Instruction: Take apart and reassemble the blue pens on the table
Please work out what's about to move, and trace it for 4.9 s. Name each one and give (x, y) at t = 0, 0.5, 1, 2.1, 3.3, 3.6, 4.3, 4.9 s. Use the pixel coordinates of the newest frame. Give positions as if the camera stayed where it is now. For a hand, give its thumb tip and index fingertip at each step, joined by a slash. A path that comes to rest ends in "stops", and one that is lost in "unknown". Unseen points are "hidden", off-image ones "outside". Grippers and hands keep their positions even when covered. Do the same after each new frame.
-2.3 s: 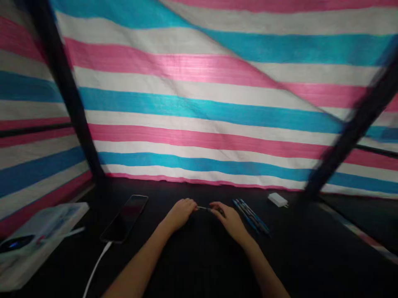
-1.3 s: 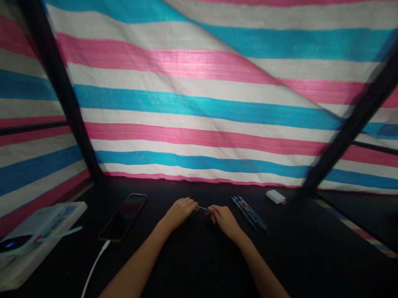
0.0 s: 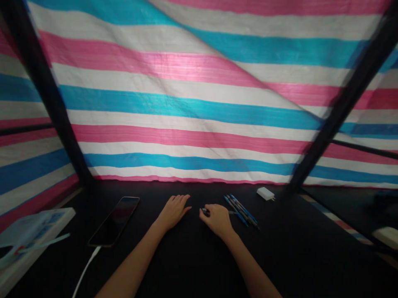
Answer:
dark gel pen: (214, 212) (215, 212) (212, 212) (204, 212) stops
blue gel pen: (236, 211) (236, 211) (236, 211) (232, 208) (198, 206) stops
left hand: (191, 207)/(191, 197) (190, 207)/(190, 201) (190, 207)/(190, 202) (188, 205)/(187, 203) (187, 205)/(188, 208) stops
right hand: (201, 209)/(207, 216) (200, 212)/(205, 217) (197, 215)/(202, 218) (235, 207)/(236, 207) (200, 208)/(198, 206) (201, 209)/(199, 213) (202, 206)/(197, 203) (203, 206)/(198, 209)

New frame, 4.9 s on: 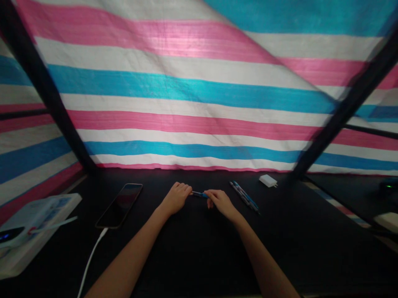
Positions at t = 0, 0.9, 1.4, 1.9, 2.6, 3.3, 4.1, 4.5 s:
left hand: (190, 191)/(190, 194) (188, 191)/(189, 193) (187, 189)/(187, 191) (190, 194)/(191, 196) (190, 192)/(190, 195) (190, 192)/(190, 195) (192, 194)/(191, 196) (194, 194)/(193, 182)

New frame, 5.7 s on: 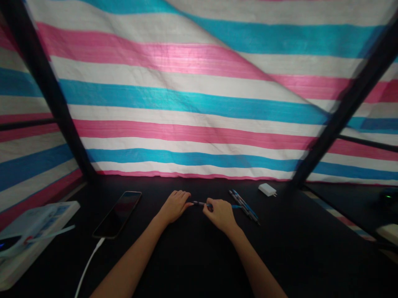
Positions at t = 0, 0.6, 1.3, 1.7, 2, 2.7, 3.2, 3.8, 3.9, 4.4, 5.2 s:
blue gel pen: (219, 206) (217, 207) (201, 206) (204, 204) stops
gray and black gel pen: (241, 204) (241, 204) (241, 204) (241, 204) (241, 204) (236, 203) (220, 202) (199, 200) stops
left hand: (193, 203)/(191, 198) (193, 203)/(190, 200) (188, 198)/(189, 199) (188, 198)/(189, 199) (189, 198)/(190, 198) (189, 198)/(191, 194) (195, 205)/(199, 199) (190, 202)/(191, 204) stops
right hand: (205, 205)/(209, 211) (204, 206)/(207, 211) (209, 208)/(198, 202) (212, 207)/(207, 197) (215, 206)/(207, 202) (241, 203)/(241, 202) (204, 202)/(201, 202) (203, 204)/(201, 201) (204, 202)/(200, 205) (203, 205)/(200, 196) (202, 206)/(198, 203)

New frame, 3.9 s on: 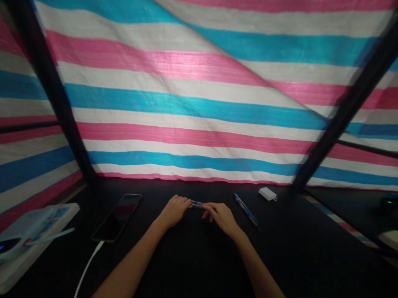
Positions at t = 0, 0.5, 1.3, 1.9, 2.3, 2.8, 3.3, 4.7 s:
right hand: (204, 206)/(200, 209) (203, 209)/(200, 199) (202, 209)/(198, 207) (213, 203)/(207, 201) (212, 204)/(206, 204) (206, 213)/(201, 196) (205, 211)/(204, 205) (204, 208)/(202, 207)

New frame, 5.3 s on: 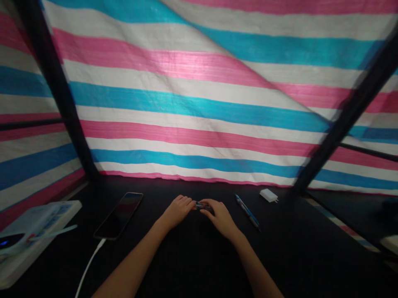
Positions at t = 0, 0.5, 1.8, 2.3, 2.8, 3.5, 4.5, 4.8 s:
gray and black gel pen: (201, 206) (211, 200) (217, 212) (205, 210) (202, 209) (207, 211) hidden hidden
blue and clear gel pen: (248, 212) (248, 212) (248, 212) (248, 212) (248, 212) (245, 209) (200, 206) (199, 207)
left hand: (194, 207)/(194, 206) (193, 204)/(192, 191) (194, 206)/(194, 199) (193, 205)/(193, 199) (191, 203)/(193, 199) (191, 203)/(193, 200) (194, 206)/(191, 205) (193, 208)/(190, 210)
right hand: (201, 210)/(200, 203) (213, 201)/(206, 190) (200, 212)/(203, 216) (206, 218)/(199, 207) (212, 214)/(200, 206) (241, 207)/(246, 207) (205, 206)/(204, 216) (203, 208)/(202, 212)

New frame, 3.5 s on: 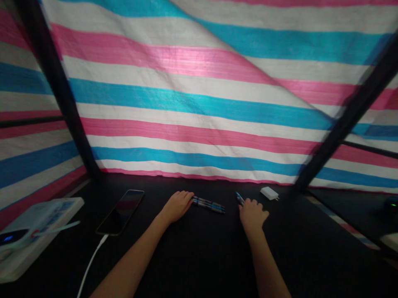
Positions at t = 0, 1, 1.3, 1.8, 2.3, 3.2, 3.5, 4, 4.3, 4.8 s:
blue and clear gel pen: (246, 206) (201, 204) (200, 204) (201, 206) (199, 204) (202, 204) (202, 204) (203, 204) (201, 205) (199, 202)
left hand: (193, 200)/(194, 197) (195, 203)/(192, 202) (194, 205)/(191, 207) (196, 207)/(192, 209) (193, 204)/(189, 208) (196, 207)/(191, 207) (197, 206)/(192, 206) (197, 206)/(192, 206) (197, 208)/(193, 208) (194, 202)/(189, 204)
right hand: (242, 205)/(247, 204) (206, 203)/(205, 214) (204, 206)/(203, 209) (205, 209)/(205, 217) (205, 206)/(202, 209) (208, 202)/(203, 210) (207, 202)/(202, 208) (205, 209)/(201, 200) (205, 208)/(201, 203) (209, 204)/(203, 201)

